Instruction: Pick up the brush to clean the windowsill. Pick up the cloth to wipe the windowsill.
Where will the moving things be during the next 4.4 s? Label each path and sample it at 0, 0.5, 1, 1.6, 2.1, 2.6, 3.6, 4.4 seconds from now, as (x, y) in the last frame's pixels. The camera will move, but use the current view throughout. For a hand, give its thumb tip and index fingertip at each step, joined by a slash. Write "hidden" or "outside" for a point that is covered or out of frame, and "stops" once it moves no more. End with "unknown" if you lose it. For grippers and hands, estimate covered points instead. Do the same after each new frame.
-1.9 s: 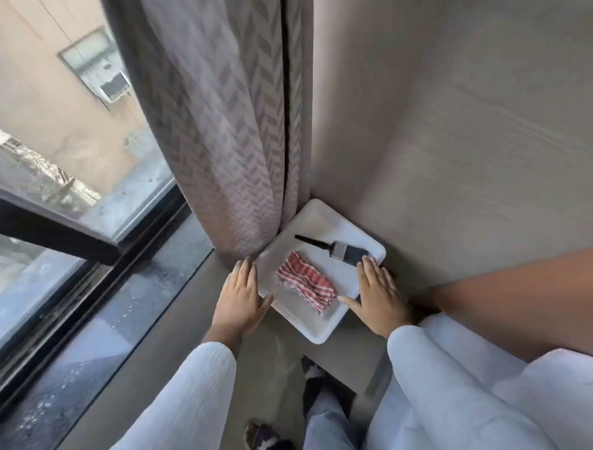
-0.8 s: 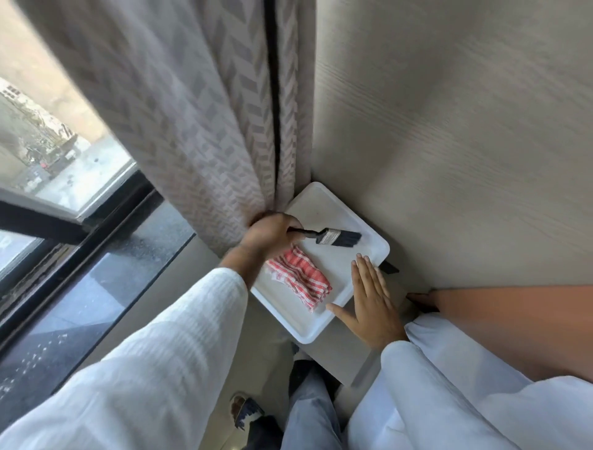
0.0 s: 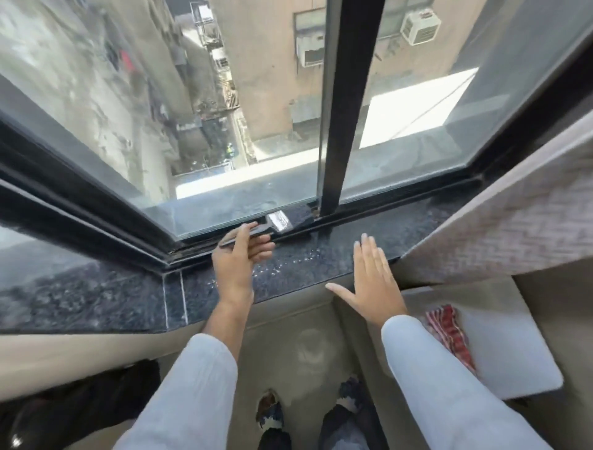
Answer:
black paintbrush: (271, 225) (210, 244) (141, 257) (292, 228) (272, 242) (389, 217) stops
red and white striped cloth: (450, 336) (450, 336) (450, 336) (450, 336) (450, 336) (450, 336) (449, 337) (385, 257)
left hand: (250, 227)/(261, 225) (189, 242)/(199, 247) (148, 257)/(151, 257) (290, 246)/(300, 241) (261, 267)/(260, 254) (378, 226)/(381, 216) (443, 311)/(439, 296) (366, 276)/(368, 261)
right hand: (329, 285)/(360, 244) (323, 282)/(359, 240) (325, 282)/(361, 240) (326, 280)/(362, 240) (338, 280)/(370, 244) (353, 290)/(384, 252) (451, 400)/(484, 379) (373, 278)/(374, 266)

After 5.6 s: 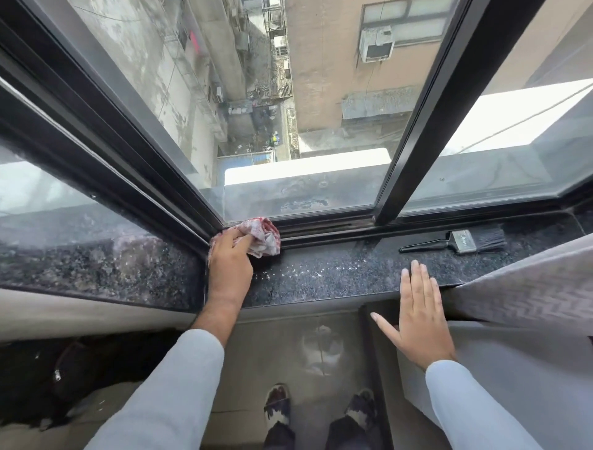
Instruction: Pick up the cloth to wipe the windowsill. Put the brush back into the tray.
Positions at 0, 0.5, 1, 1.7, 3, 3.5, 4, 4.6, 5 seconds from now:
black paintbrush: (454, 243) (454, 243) (454, 243) (454, 243) (454, 243) (454, 243) (454, 243) (454, 239) (378, 249)
red and white striped cloth: (257, 238) (374, 223) (366, 268) (252, 256) (513, 385) (496, 392) (483, 384) stops
left hand: (245, 254)/(254, 239) (340, 236)/(362, 219) (355, 269)/(363, 270) (249, 277)/(246, 267) (493, 368)/(512, 365) (486, 398)/(493, 363) (329, 289)/(309, 259) (318, 297)/(293, 265) (320, 299)/(294, 268)
right hand: (377, 313)/(410, 271) (381, 312)/(413, 270) (389, 312)/(413, 272) (381, 310)/(412, 267) (530, 442)/(552, 431) (505, 440)/(544, 428) (379, 310)/(409, 272) (435, 253)/(428, 241) (369, 256)/(357, 245)

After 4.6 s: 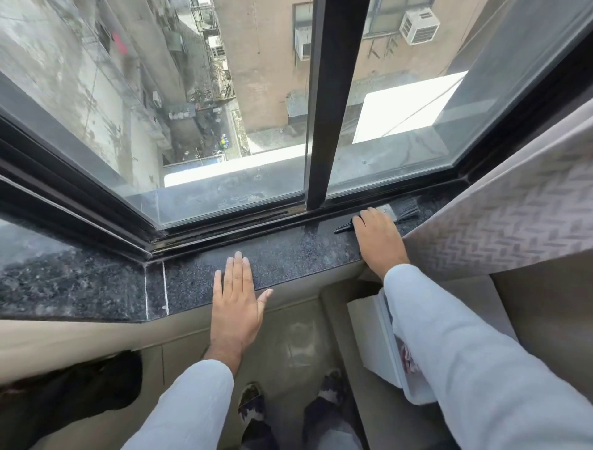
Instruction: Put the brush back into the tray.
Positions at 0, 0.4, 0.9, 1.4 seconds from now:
black paintbrush: (380, 217) (312, 235) (456, 320) (470, 327)
right hand: (367, 232)/(361, 222) (306, 242)/(295, 234) (447, 322)/(441, 309) (437, 312)/(438, 303)

